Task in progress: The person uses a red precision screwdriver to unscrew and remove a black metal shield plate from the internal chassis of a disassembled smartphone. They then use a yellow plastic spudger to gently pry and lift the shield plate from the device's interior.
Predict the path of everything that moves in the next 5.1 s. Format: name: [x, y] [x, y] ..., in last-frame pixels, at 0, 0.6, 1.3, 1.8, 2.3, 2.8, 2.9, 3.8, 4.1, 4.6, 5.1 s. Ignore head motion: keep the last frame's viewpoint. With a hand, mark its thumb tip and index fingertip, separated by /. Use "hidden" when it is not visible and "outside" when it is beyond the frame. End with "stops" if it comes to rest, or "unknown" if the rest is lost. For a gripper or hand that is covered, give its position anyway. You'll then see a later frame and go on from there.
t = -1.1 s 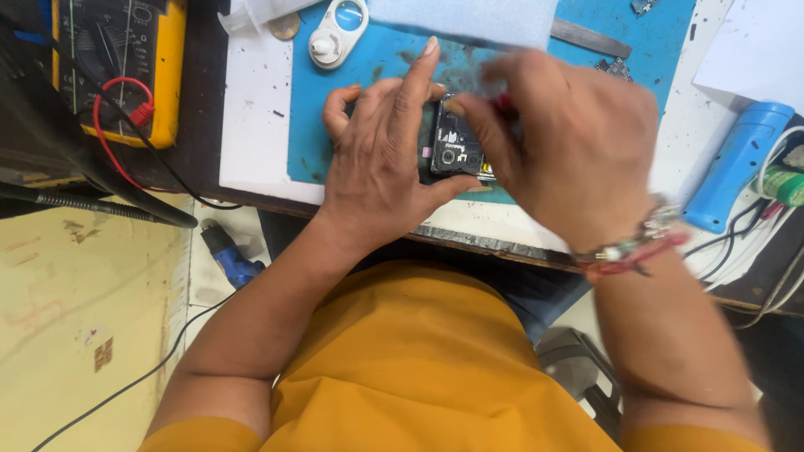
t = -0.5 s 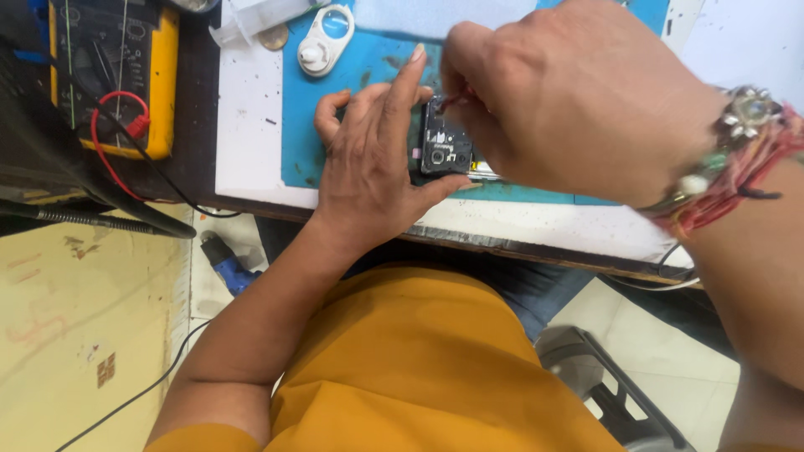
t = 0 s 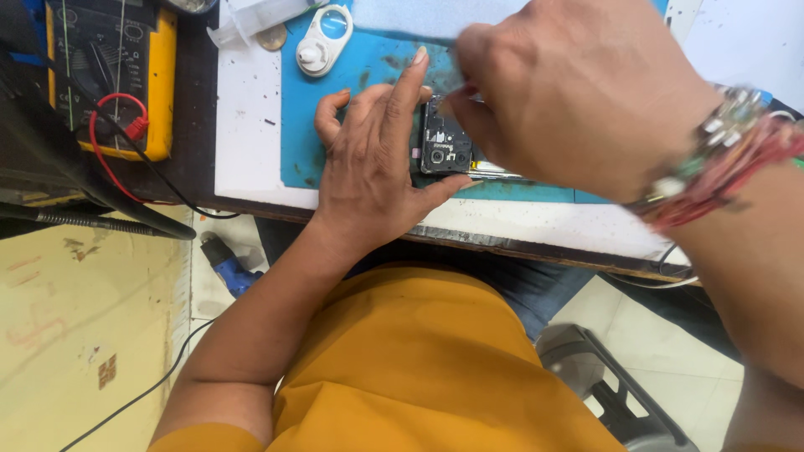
red precision screwdriver: [467, 94] [534, 66] outside stops
yellow glue tube: hidden hidden hidden hidden [525, 163] [485, 201] [536, 179] [504, 72] [506, 65] [581, 75] [659, 114]
left hand: [468, 187]/[416, 60] [471, 192]/[417, 62] [438, 112]/[407, 45] unknown
right hand: [461, 103]/[506, 84] [533, 63]/[546, 55] [525, 181]/[534, 176] [510, 216]/[526, 194] [562, 209]/[541, 153] [513, 212]/[501, 189] [541, 195]/[554, 170] [501, 75]/[519, 57] [502, 66]/[519, 57] [586, 69]/[597, 67] [659, 109]/[677, 107]

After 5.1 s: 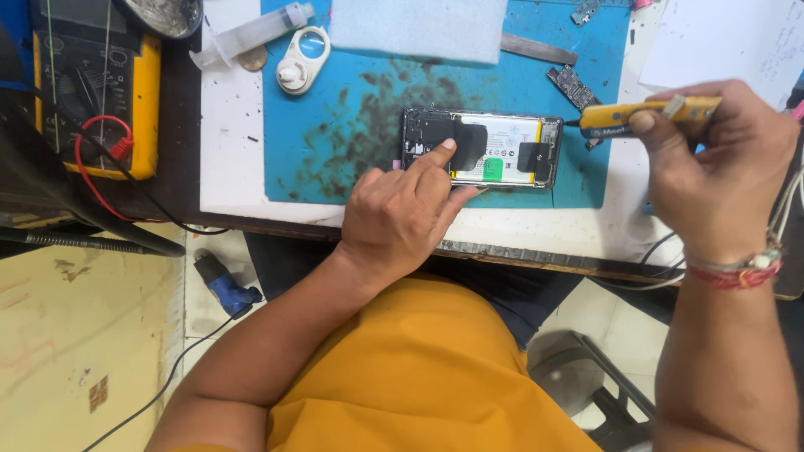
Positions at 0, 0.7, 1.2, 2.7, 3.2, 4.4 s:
yellow glue tube: [641, 118] [579, 209] [509, 153] [445, 215] [534, 225] [621, 220]
left hand: [470, 193]/[433, 195] [472, 189]/[436, 183] [432, 199]/[382, 196] [407, 197]/[373, 190] [406, 194]/[372, 189] [408, 198]/[374, 197]
right hand: [640, 113]/[658, 111] [576, 208]/[592, 218] [507, 160]/[525, 145] [458, 223]/[455, 215] [531, 223]/[548, 225] [626, 216]/[643, 221]

